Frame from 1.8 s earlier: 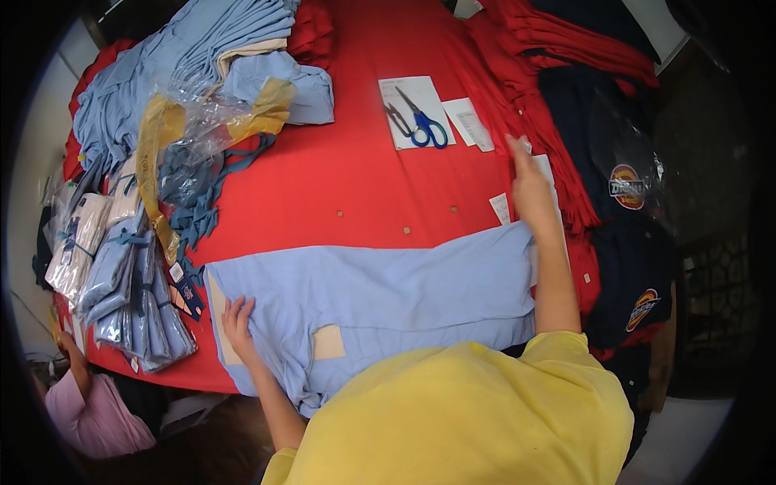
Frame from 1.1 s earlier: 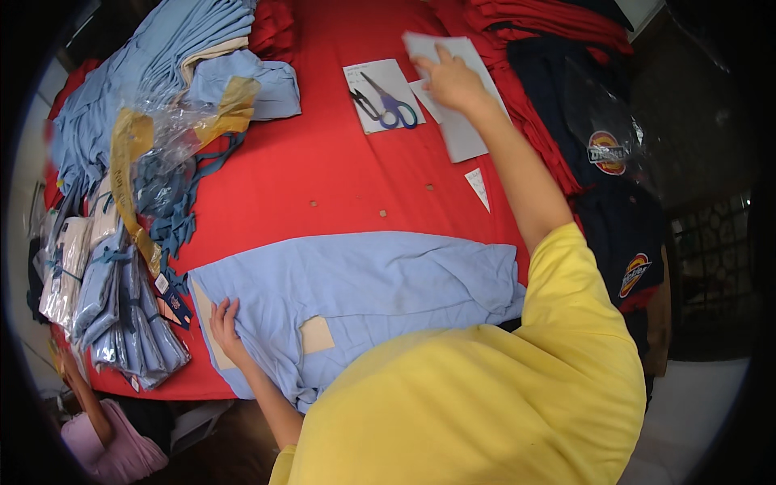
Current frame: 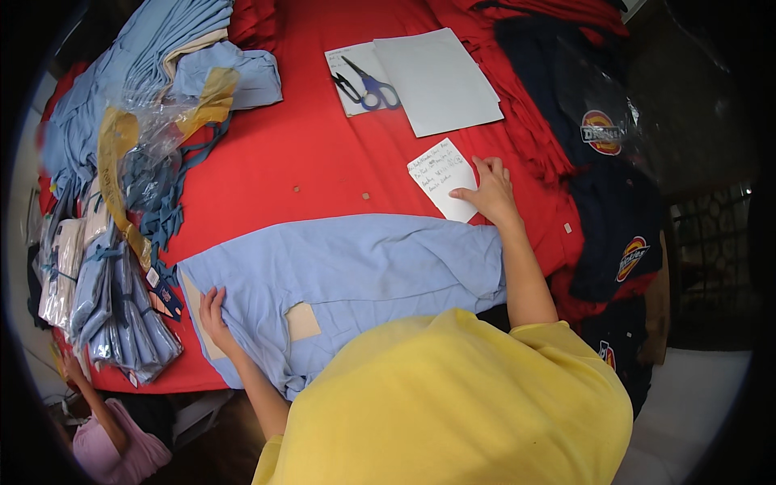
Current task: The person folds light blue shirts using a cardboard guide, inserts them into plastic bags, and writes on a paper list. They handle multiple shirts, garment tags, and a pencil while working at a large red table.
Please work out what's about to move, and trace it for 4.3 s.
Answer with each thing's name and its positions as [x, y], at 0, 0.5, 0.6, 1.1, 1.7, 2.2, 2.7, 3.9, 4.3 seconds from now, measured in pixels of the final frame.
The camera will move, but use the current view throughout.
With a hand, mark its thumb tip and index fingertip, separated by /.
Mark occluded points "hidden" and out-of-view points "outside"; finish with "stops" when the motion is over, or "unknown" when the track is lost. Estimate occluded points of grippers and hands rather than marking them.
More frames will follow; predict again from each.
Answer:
light blue buttoned shirt: [342, 274] [343, 274] [342, 273] [346, 274] [325, 276] [307, 278] [307, 273] hidden hidden
handwritten paper list: [444, 179] [448, 179] [447, 181] [455, 192] [393, 165] stops
yellow pencil: hidden hidden hidden hidden hidden hidden [53, 361] [70, 327] hidden
left hand: [225, 306]/[222, 292] [227, 306]/[222, 291] [227, 307]/[223, 292] [230, 307]/[227, 294] [230, 309]/[227, 293] [235, 308]/[231, 283] [252, 314]/[243, 286] [281, 327]/[269, 293] [268, 339]/[261, 303]
right hand: [457, 193]/[478, 159] [473, 170]/[481, 158] [474, 160]/[478, 155] [471, 177]/[471, 159] [413, 109]/[419, 86] [253, 134]/[245, 121] [95, 279]/[90, 278] [84, 328]/[82, 322] [43, 343]/[42, 338]

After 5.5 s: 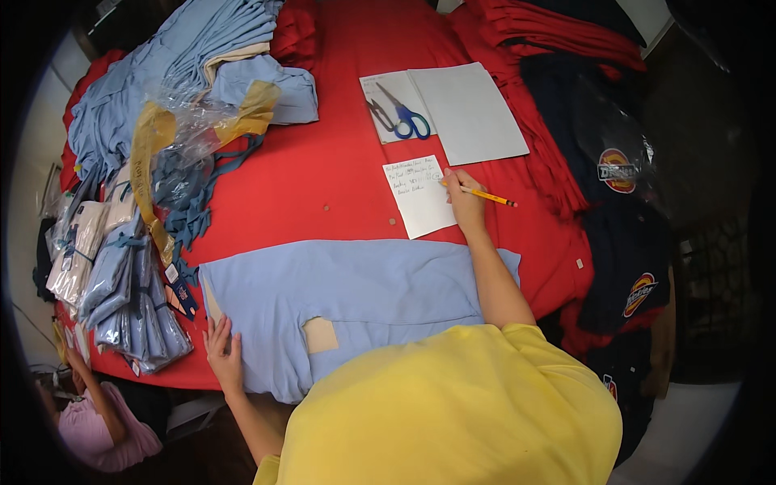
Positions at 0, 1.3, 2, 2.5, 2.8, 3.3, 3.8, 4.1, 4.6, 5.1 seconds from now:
light blue buttoned shirt: [354, 296] [354, 296] [354, 296] [354, 296] [353, 274] [375, 296] [338, 297] [351, 289] [342, 285] [356, 290]
yellow pencil: [483, 194] [509, 188] [189, 357] [94, 349] [89, 302] hidden hidden hidden hidden hidden
left hand: [237, 335]/[229, 318] [238, 334]/[229, 317] [222, 356]/[206, 333] [111, 360]/[105, 355] [97, 312]/[96, 311] [72, 324]/[71, 318] [221, 342]/[220, 330] [222, 333]/[214, 317] [238, 369]/[220, 360] [241, 355]/[243, 327]
right hand: [449, 171]/[446, 184] [466, 160]/[461, 160] [237, 346]/[230, 334] [224, 271]/[221, 263] [290, 245]/[293, 241] [332, 257]/[333, 251] [304, 288]/[297, 271] [283, 333]/[269, 315] [314, 351]/[296, 345] [394, 311]/[382, 294]

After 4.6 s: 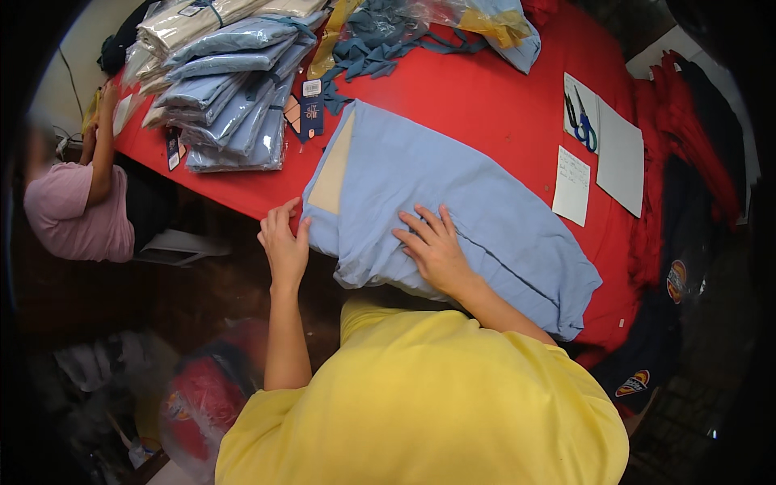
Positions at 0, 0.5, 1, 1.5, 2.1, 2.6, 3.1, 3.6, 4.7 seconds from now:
light blue buttoned shirt: [443, 212] [468, 228] [483, 238] [477, 235] [468, 228] [469, 241] [472, 243] [455, 231] [490, 225]
cardboard folding guide: [330, 176] [330, 176] [330, 176] [330, 176] [330, 176] [330, 176] [330, 176] [330, 176] [352, 134]
left hand: [308, 222]/[295, 201] [327, 210]/[354, 183] [322, 206]/[349, 186] [322, 207]/[348, 187] [335, 204]/[364, 186] [344, 204]/[365, 178] [349, 197]/[369, 165] [358, 163]/[359, 165] [353, 160]/[350, 143]
right hand: [409, 250]/[399, 233] [504, 259]/[508, 238] [598, 261]/[603, 259] [579, 259]/[595, 252] [366, 281]/[359, 272] [482, 272]/[501, 255] [521, 231]/[533, 224] [367, 283]/[372, 277] [519, 325]/[532, 310]

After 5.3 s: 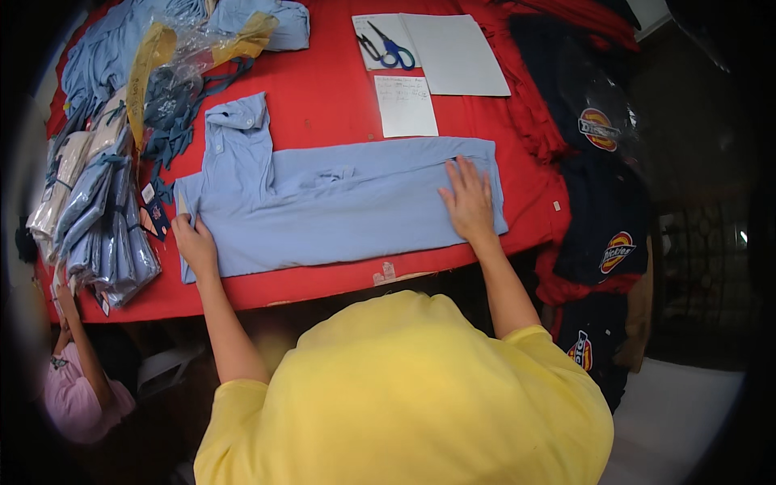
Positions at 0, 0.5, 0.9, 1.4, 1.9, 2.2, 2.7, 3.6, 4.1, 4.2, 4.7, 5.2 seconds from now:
light blue buttoned shirt: [342, 204] [315, 201] [301, 214] [315, 206] [338, 202] [336, 203] [294, 213] [238, 206] [265, 212] [272, 211] stops
left hand: [200, 217]/[191, 216] [202, 219]/[193, 217] [206, 216]/[196, 213] [193, 207]/[187, 202] [291, 204]/[268, 181] [363, 203]/[349, 173] [321, 194]/[319, 176] [196, 213]/[182, 205] [214, 224]/[206, 232] [217, 226]/[209, 233] [217, 228]/[208, 240] [212, 225]/[214, 235]
right hand: [452, 185]/[460, 162] [301, 118]/[291, 97] [247, 164]/[221, 165] [338, 233]/[317, 218] [481, 182]/[503, 172] [479, 183]/[495, 170] [399, 190]/[399, 169] [399, 178]/[380, 185] [306, 188]/[303, 152] [298, 203]/[290, 168] [328, 173]/[329, 167] [332, 174]/[335, 170]

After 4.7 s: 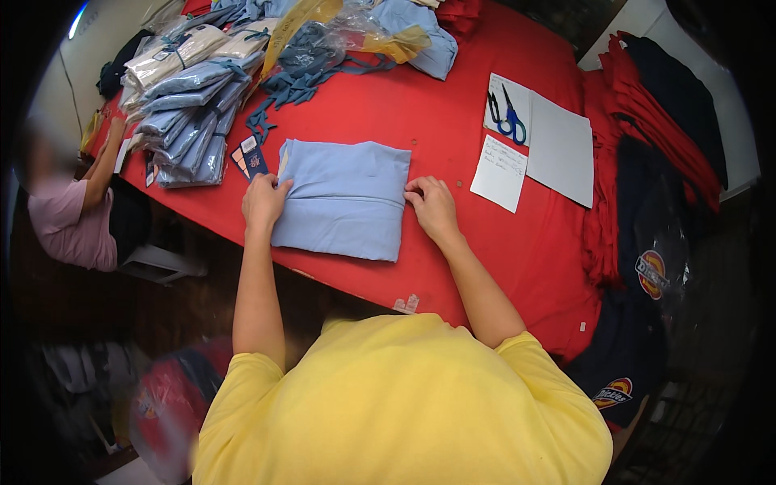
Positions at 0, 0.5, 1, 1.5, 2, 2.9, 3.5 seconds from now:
light blue buttoned shirt: [342, 199] [341, 200] [342, 202] [341, 200] [334, 199] [336, 182] [340, 187]
left hand: [290, 182]/[275, 187] [286, 177]/[283, 186] [289, 176]/[288, 184] [284, 173]/[284, 183] [276, 176]/[280, 185] [283, 193]/[276, 179] [306, 180]/[300, 157]
right hand: [409, 193]/[412, 189] [411, 196]/[416, 194] [403, 204]/[408, 196] [408, 198]/[415, 196] [400, 222]/[404, 211] [390, 197]/[399, 169] [375, 192]/[379, 163]

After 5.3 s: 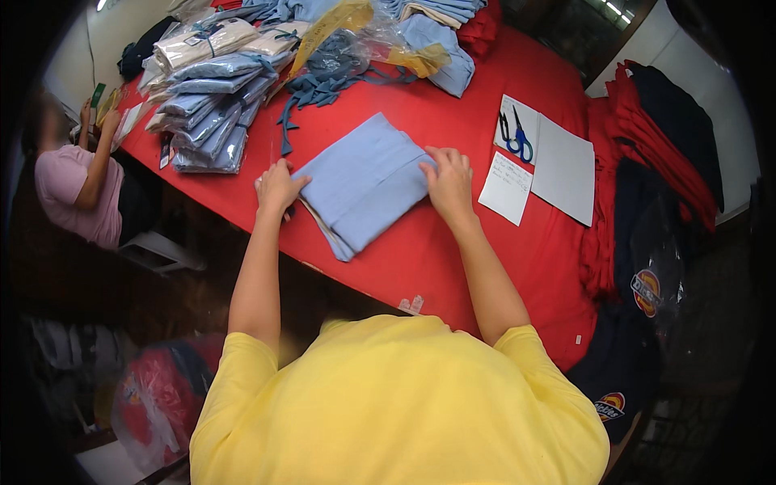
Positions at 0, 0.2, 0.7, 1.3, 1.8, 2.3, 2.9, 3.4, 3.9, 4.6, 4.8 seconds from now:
light blue buttoned shirt: [364, 184] [367, 188] [358, 140] [377, 204] [376, 209] [380, 209] [379, 208] [381, 206] [371, 200] stops
left hand: [307, 178]/[289, 171] [301, 196]/[287, 190] [270, 150]/[286, 130] [347, 138]/[351, 130] [342, 144]/[346, 144] [347, 143]/[350, 142] [346, 147]/[349, 142] [356, 141]/[358, 139] [353, 135]/[356, 133] stops
right hand: [423, 166]/[428, 145] [352, 261]/[351, 234] [440, 155]/[421, 134] [430, 146]/[425, 140] [441, 165]/[445, 161] [470, 280]/[471, 278] [460, 255]/[460, 258] [455, 245]/[457, 227] [545, 371]/[544, 369] [443, 157]/[440, 163] [434, 157]/[441, 166]

